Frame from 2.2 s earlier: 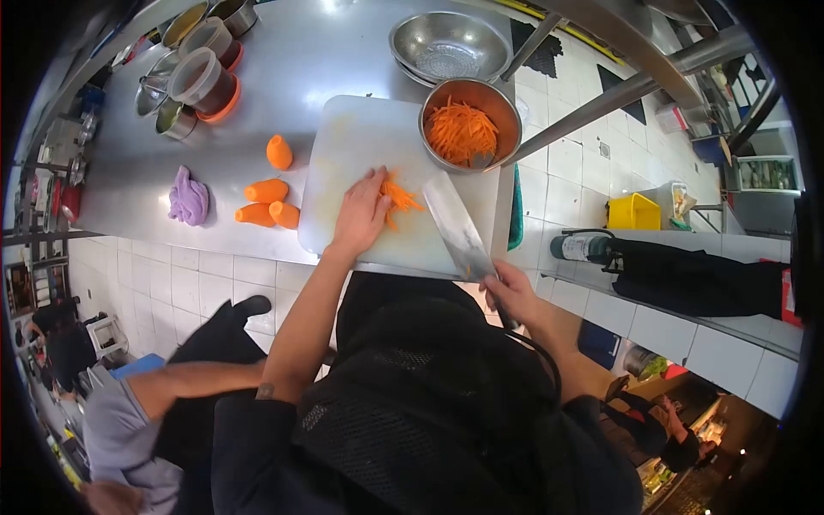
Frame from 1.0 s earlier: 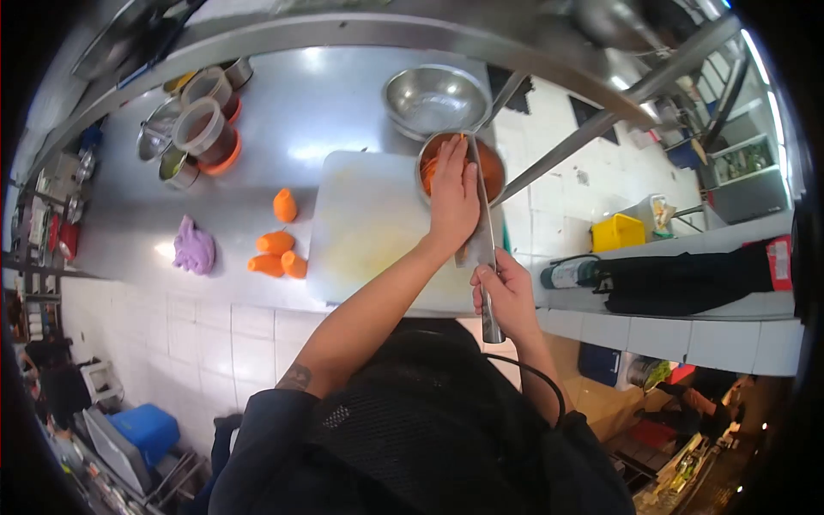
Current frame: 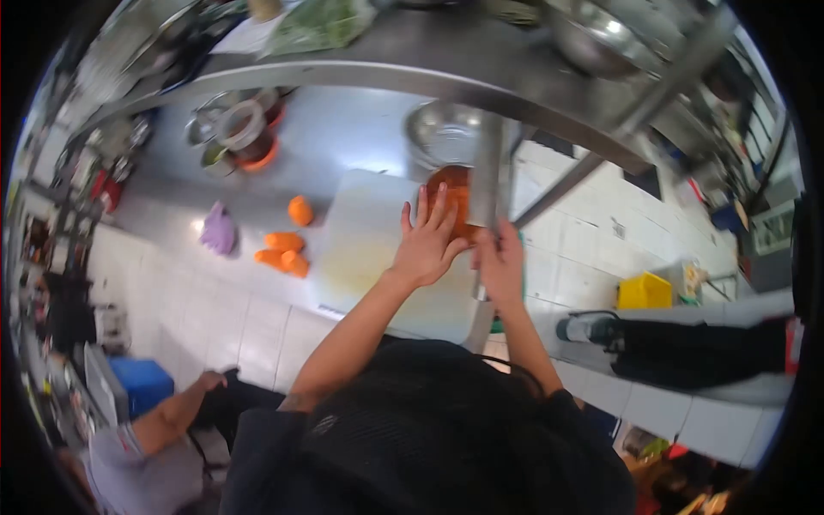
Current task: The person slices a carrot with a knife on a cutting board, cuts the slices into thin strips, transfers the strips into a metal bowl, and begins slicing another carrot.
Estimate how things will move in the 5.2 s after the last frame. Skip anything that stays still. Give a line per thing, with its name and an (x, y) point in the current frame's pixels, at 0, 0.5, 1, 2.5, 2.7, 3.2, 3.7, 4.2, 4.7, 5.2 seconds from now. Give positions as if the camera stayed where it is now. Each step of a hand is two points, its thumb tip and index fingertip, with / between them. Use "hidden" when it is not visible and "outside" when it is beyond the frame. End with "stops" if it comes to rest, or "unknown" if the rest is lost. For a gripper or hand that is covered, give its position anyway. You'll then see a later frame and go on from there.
cleaver knife: (485, 187) (429, 288) (432, 286) (427, 308) (423, 304) (424, 303) (414, 263) (478, 313) (397, 300) (376, 271)
peeled carrot: (300, 210) (337, 249) (384, 295) (404, 293) (401, 293) (402, 293) (404, 296) (370, 287) stops
carrot end piece: hidden hidden hidden hidden hidden hidden (431, 278) (503, 269) hidden hidden
left hand: (463, 237)/(452, 201) (300, 206)/(302, 192) (372, 293)/(384, 283) (407, 299)/(398, 282) (406, 298)/(397, 283) (405, 297)/(397, 282) (405, 306)/(402, 282) (366, 304)/(377, 289) (374, 289)/(378, 280) (378, 287)/(380, 277)
right hand: (480, 230)/(483, 212) (457, 319)/(456, 305) (451, 325)/(454, 313) (456, 367)/(457, 348) (452, 360)/(453, 341) (454, 363)/(454, 339) (431, 308)/(432, 294) (481, 357)/(487, 342) (440, 348)/(436, 333) (410, 315)/(406, 300)

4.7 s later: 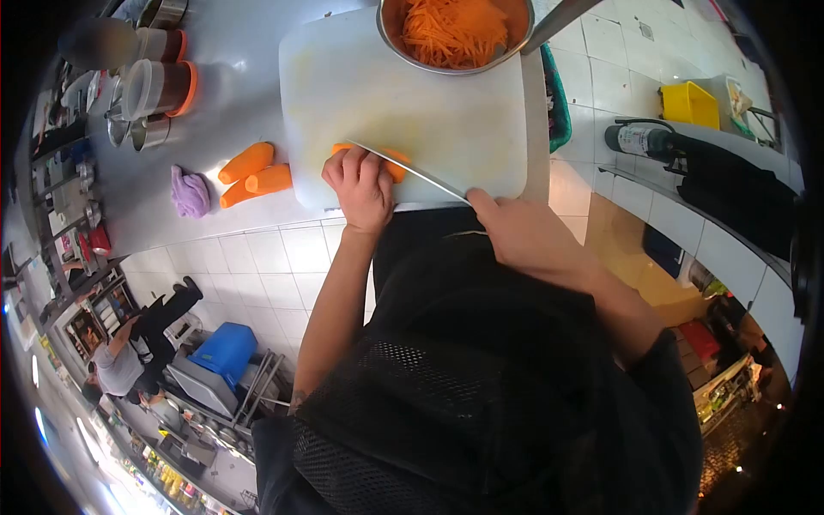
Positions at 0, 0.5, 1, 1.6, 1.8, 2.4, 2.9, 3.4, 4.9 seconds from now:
cleaver knife: (412, 171) (370, 140) (392, 163) (405, 172) (403, 174) (385, 161) (382, 136) (392, 166) (384, 171)
right hand: (496, 223)/(484, 202) (439, 181)/(426, 163) (463, 219)/(456, 201) (480, 232)/(470, 209) (481, 240)/(471, 217) (459, 225)/(450, 199) (429, 187)/(433, 171) (461, 241)/(453, 215) (448, 246)/(443, 224)

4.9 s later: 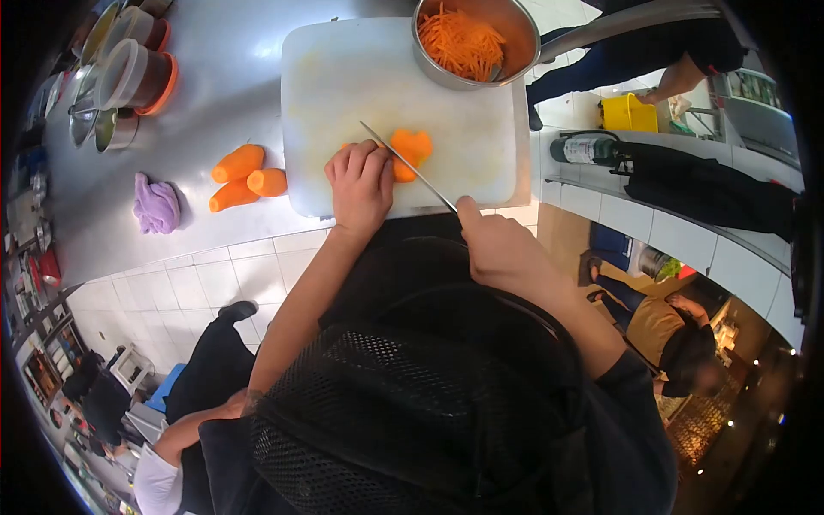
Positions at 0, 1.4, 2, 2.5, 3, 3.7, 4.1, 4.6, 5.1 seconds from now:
cleaver knife: (411, 169) (394, 155) (396, 148) (406, 170) (392, 153) (408, 170) (405, 164) stops
right hand: (476, 237)/(469, 217) (432, 203)/(431, 184) (436, 196)/(441, 188) (451, 230)/(458, 223) (440, 213)/(439, 203) (471, 246)/(467, 226) (463, 238)/(460, 219) stops

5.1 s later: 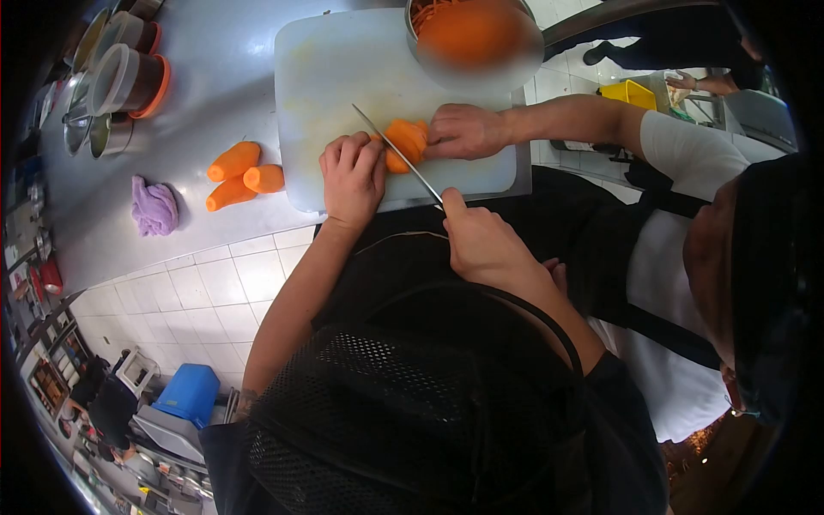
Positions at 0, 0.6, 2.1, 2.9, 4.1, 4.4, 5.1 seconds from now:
cleaver knife: (400, 156) (400, 156) (398, 157) (399, 156) (406, 164) (400, 157) (390, 129)
right hand: (460, 231)/(457, 212) (460, 233)/(458, 213) (452, 228)/(441, 192) (458, 231)/(456, 211) (462, 227)/(465, 213) (458, 232)/(455, 209) (427, 177)/(433, 166)

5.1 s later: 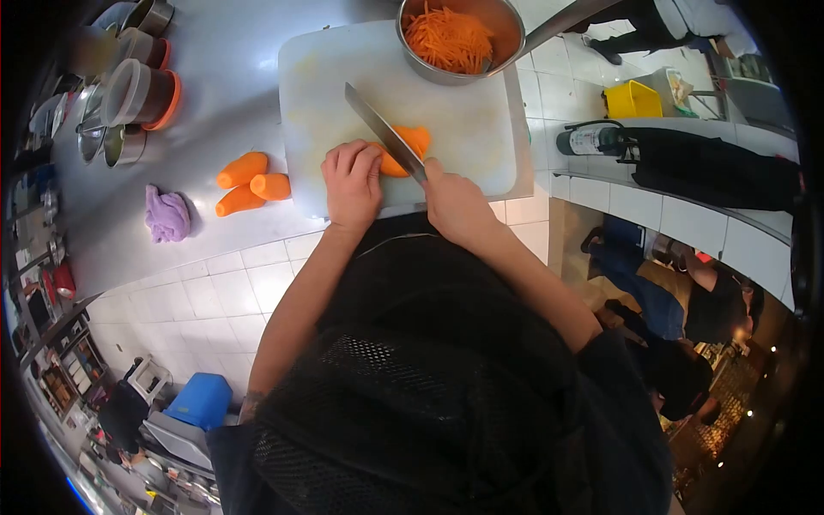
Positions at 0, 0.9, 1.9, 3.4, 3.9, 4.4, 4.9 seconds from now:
cleaver knife: (389, 136) (396, 155) (383, 141) (384, 155) (377, 138) (368, 139) (381, 156)
right hand: (426, 181)/(432, 170) (435, 205)/(440, 196) (424, 191)/(424, 176) (444, 222)/(442, 202) (432, 192)/(429, 172) (419, 192)/(418, 177) (449, 222)/(445, 203)

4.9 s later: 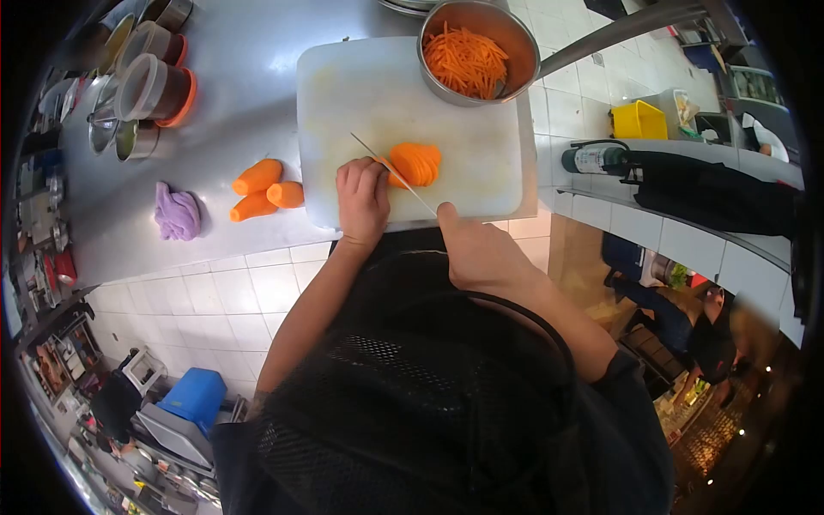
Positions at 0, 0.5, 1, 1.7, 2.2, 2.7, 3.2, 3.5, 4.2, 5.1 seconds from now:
cleaver knife: (397, 175) (386, 160) (369, 149) (375, 154) (400, 183) (380, 156) (377, 161) (386, 168) (378, 158) (374, 156)
peeled carrot: (390, 176) (384, 172) (383, 174) (384, 173) (377, 169) stops
right hand: (458, 242)/(454, 223) (439, 219)/(437, 200) (417, 203)/(414, 185) (421, 207)/(420, 186) (462, 246)/(460, 232) (428, 204)/(431, 192) (426, 211)/(425, 198) (445, 223)/(441, 207) (436, 213)/(432, 199) (424, 207)/(421, 192)

